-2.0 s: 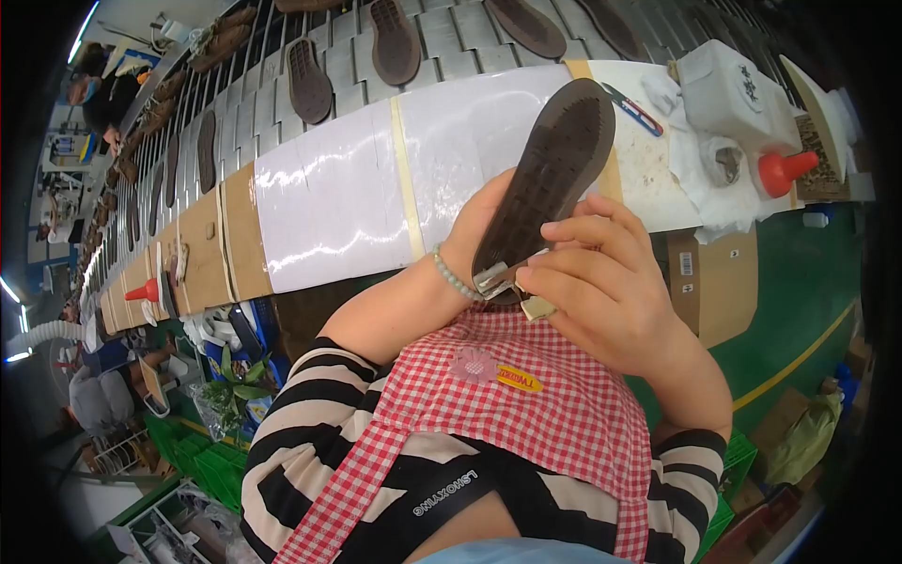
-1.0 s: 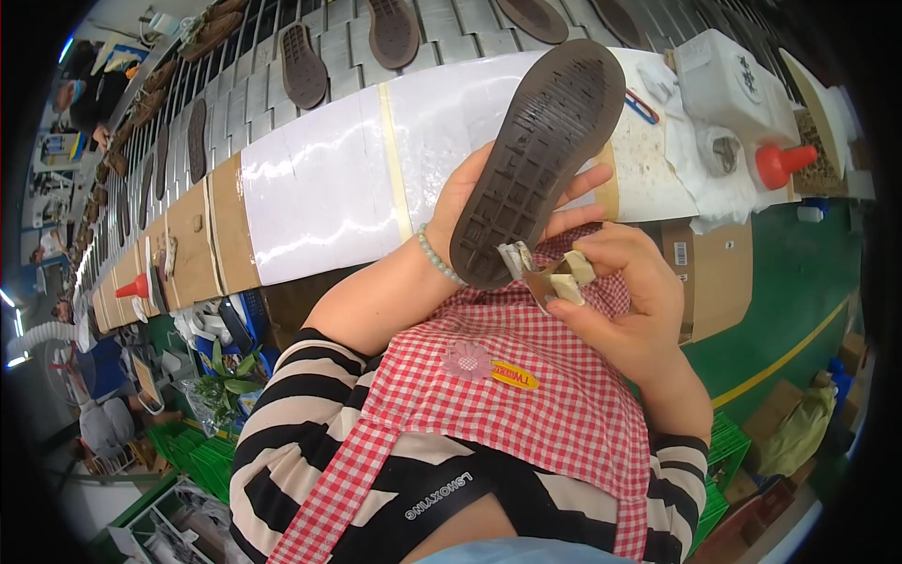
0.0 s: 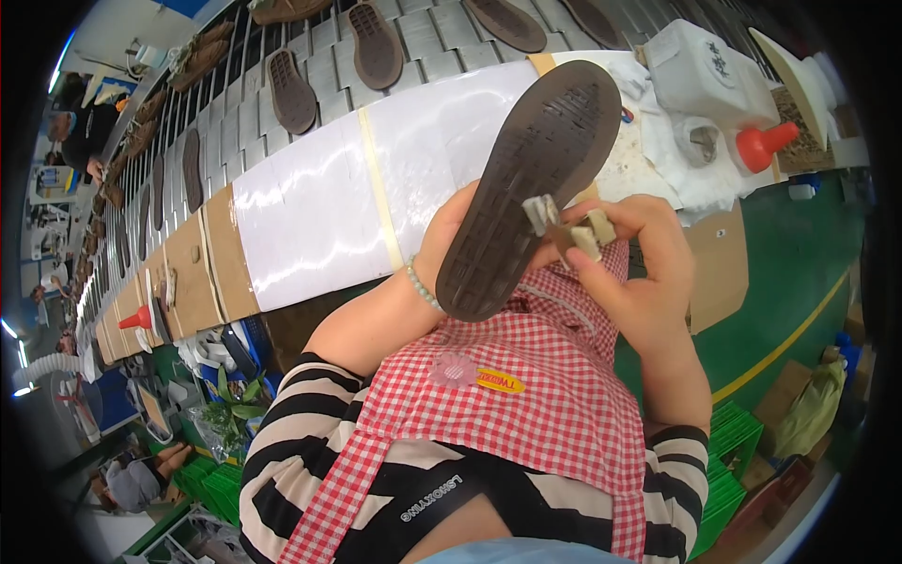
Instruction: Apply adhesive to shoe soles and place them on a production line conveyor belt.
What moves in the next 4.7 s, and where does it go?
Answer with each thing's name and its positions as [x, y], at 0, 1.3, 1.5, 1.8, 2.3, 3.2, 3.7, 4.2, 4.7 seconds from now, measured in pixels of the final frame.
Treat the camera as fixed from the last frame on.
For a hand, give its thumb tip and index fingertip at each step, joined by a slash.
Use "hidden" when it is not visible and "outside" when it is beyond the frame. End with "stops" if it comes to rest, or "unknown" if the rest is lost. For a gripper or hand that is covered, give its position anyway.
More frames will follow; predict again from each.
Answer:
small adhesive brush: [565, 230] [730, 146] [721, 148] [709, 146] [632, 177] [490, 287] [500, 261] [502, 289] [533, 251]
brown shoe sole: [527, 189] [424, 114] [425, 157] [437, 190] [499, 165] [509, 161] [513, 170] [511, 177] [492, 155]
left hand: [511, 189]/[561, 176] [383, 108]/[419, 66] [354, 123]/[399, 93] [386, 166]/[458, 165] [470, 145]/[523, 135] [508, 160]/[536, 139] [521, 172]/[545, 155] [515, 170]/[540, 154] [471, 138]/[517, 120]
right hand: [577, 257]/[600, 214] [736, 157]/[757, 139] [723, 156]/[738, 137] [716, 154]/[732, 138] [645, 206]/[662, 155] [527, 297]/[503, 269] [536, 278]/[513, 250] [546, 298]/[521, 274] [554, 277]/[572, 232]

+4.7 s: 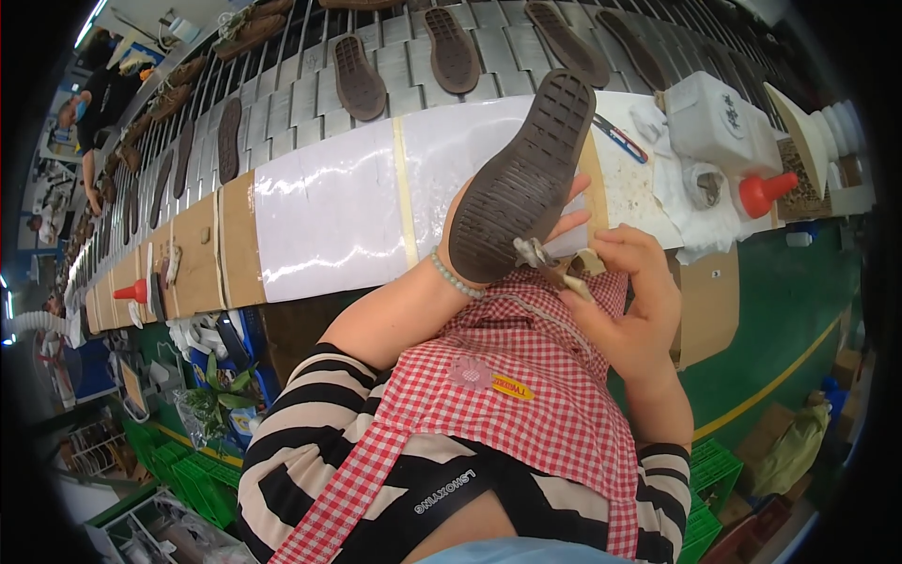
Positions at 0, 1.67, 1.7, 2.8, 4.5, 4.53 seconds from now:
small adhesive brush: [555, 265] [552, 242] [542, 248] [568, 215] [726, 201] [727, 203]
brown shoe sole: [523, 178] [560, 198] [562, 198] [324, 119] [334, 90] [335, 89]
brown shoe sole: [228, 138] [228, 138] [228, 138] [228, 138] [339, 98] [356, 102]
left hand: [506, 159]/[549, 149] [573, 252]/[582, 204] [575, 256]/[584, 205] [323, 121]/[340, 89] [299, 126]/[355, 80] [311, 125]/[369, 81]
right hand: [570, 292]/[592, 250] [579, 257]/[599, 214] [555, 269]/[570, 224] [583, 235]/[601, 192] [713, 219]/[734, 202] [719, 217]/[739, 200]

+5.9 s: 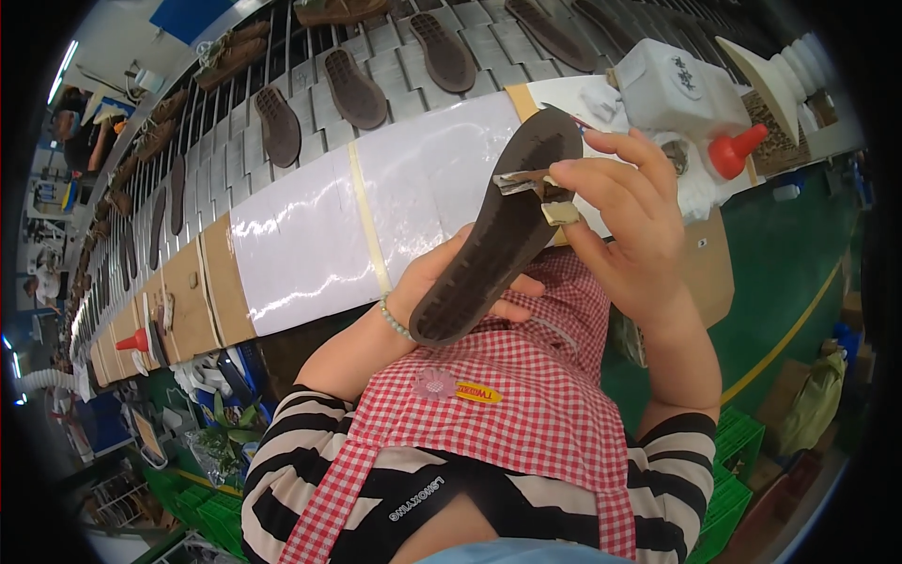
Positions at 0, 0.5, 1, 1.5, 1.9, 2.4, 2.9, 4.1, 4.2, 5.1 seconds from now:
small adhesive brush: [538, 190] [490, 259] [464, 304] [476, 305] [508, 290] [508, 289] [544, 244] [642, 194] [670, 174] [693, 166]
brown shoe sole: [496, 230] [489, 206] [480, 202] [495, 224] [478, 208] [481, 205] [490, 211] [473, 178] [434, 130] [418, 221]
left hand: [467, 224]/[519, 226] [460, 205]/[510, 201] [462, 194]/[502, 188] [491, 210]/[531, 210] [466, 189]/[513, 178] [465, 185]/[516, 174] [472, 198]/[523, 186] [453, 151]/[465, 125] [401, 128]/[415, 95] [358, 210]/[428, 193]
right hand: [579, 213]/[561, 174] [533, 275]/[509, 243] [504, 311]/[479, 287] [514, 329]/[489, 321] [531, 314]/[534, 267] [522, 311]/[539, 268] [555, 269]/[570, 230] [653, 211]/[672, 174] [677, 194]/[694, 162] [706, 176]/[720, 159]

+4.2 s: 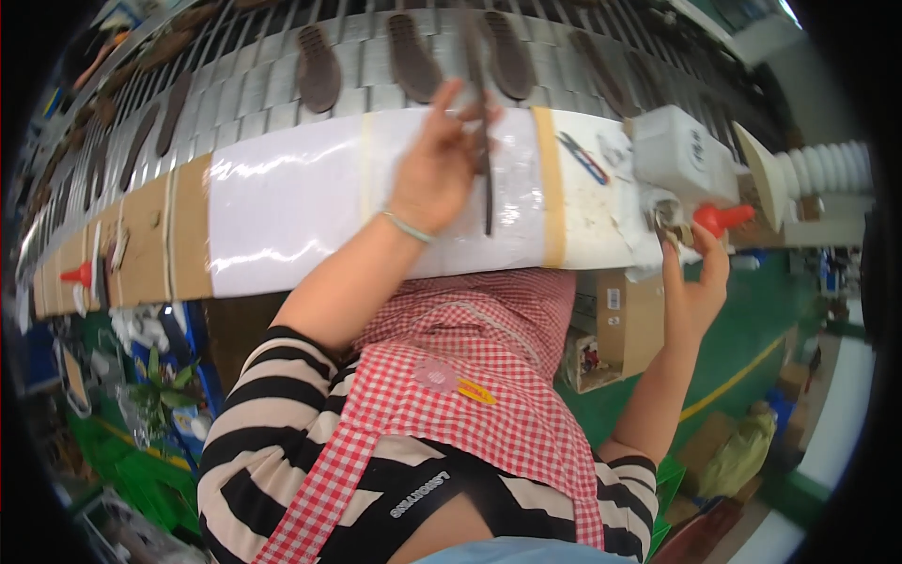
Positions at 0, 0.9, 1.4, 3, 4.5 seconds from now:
small adhesive brush: [668, 230] [678, 226] [552, 235] [487, 292] [533, 273]
brown shoe sole: [481, 127] [430, 210] [502, 211] [494, 194] [490, 161]
left hand: [446, 114]/[464, 87] [372, 181]/[445, 186] [480, 192]/[523, 181] [472, 167]/[524, 163] [465, 136]/[521, 124]
right hand: [669, 248]/[692, 226] [688, 238]/[704, 226] [578, 266]/[589, 223] [510, 323]/[502, 291] [532, 295]/[564, 257]

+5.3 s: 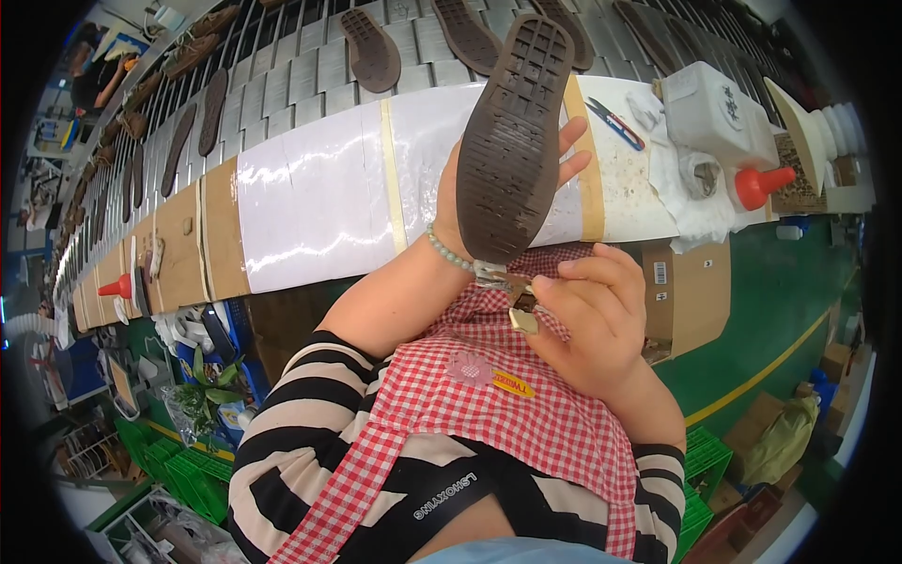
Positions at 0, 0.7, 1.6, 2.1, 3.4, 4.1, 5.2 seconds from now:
small adhesive brush: [513, 293] [571, 242] [618, 203] [618, 197] [526, 223] [517, 199] [538, 196]
brown shoe sole: [513, 141] [524, 147] [553, 179] [555, 188] [521, 149] [379, 95] [356, 46]
brown shoe sole: [213, 111] [213, 111] [213, 111] [213, 111] [213, 111] [213, 111] [148, 103]
left hand: [484, 114]/[536, 96] [497, 130]/[553, 115] [576, 205]/[590, 167] [556, 188]/[586, 167] [485, 126]/[532, 108] [340, 74]/[374, 58] [259, 69]/[287, 40]
right hand: [539, 310]/[538, 281] [582, 266]/[609, 224] [618, 233]/[647, 194] [624, 225]/[654, 186] [532, 268]/[543, 228] [533, 206]/[533, 174] [552, 204]/[549, 168]

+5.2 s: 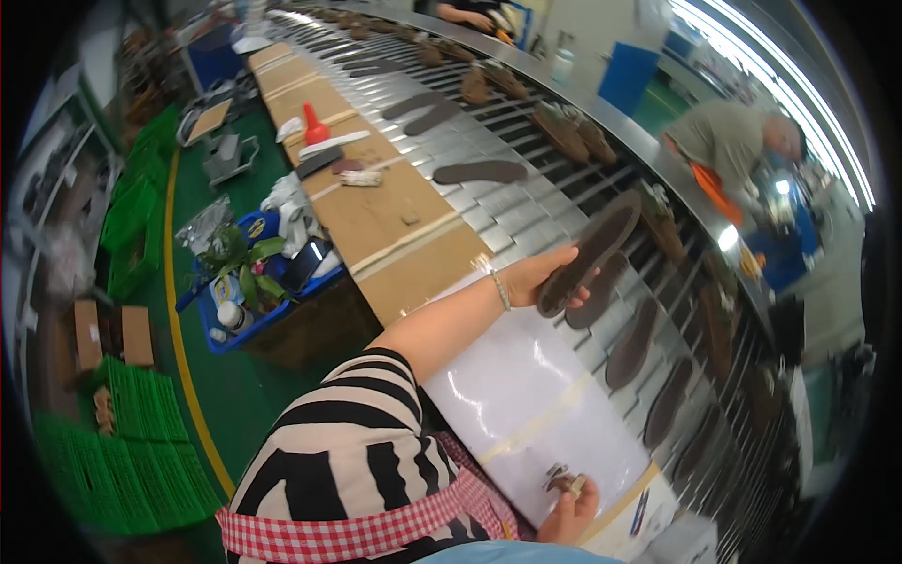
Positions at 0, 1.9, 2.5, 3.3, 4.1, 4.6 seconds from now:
small adhesive brush: [565, 481] [624, 527] [569, 520] [514, 525] [527, 535] [555, 532]
brown shoe sole: [589, 254] [579, 498] [580, 498] [573, 494] [596, 486] [590, 492]
left hand: [568, 246]/[590, 247] [572, 482]/[587, 504] [576, 482]/[588, 503] [576, 479]/[587, 504] [600, 464]/[623, 485] [593, 467]/[615, 492]
right hand: [568, 492]/[586, 473] [613, 554]/[640, 537] [564, 543]/[590, 525] [517, 550]/[524, 535] [515, 549]/[559, 540] [532, 547]/[574, 540]

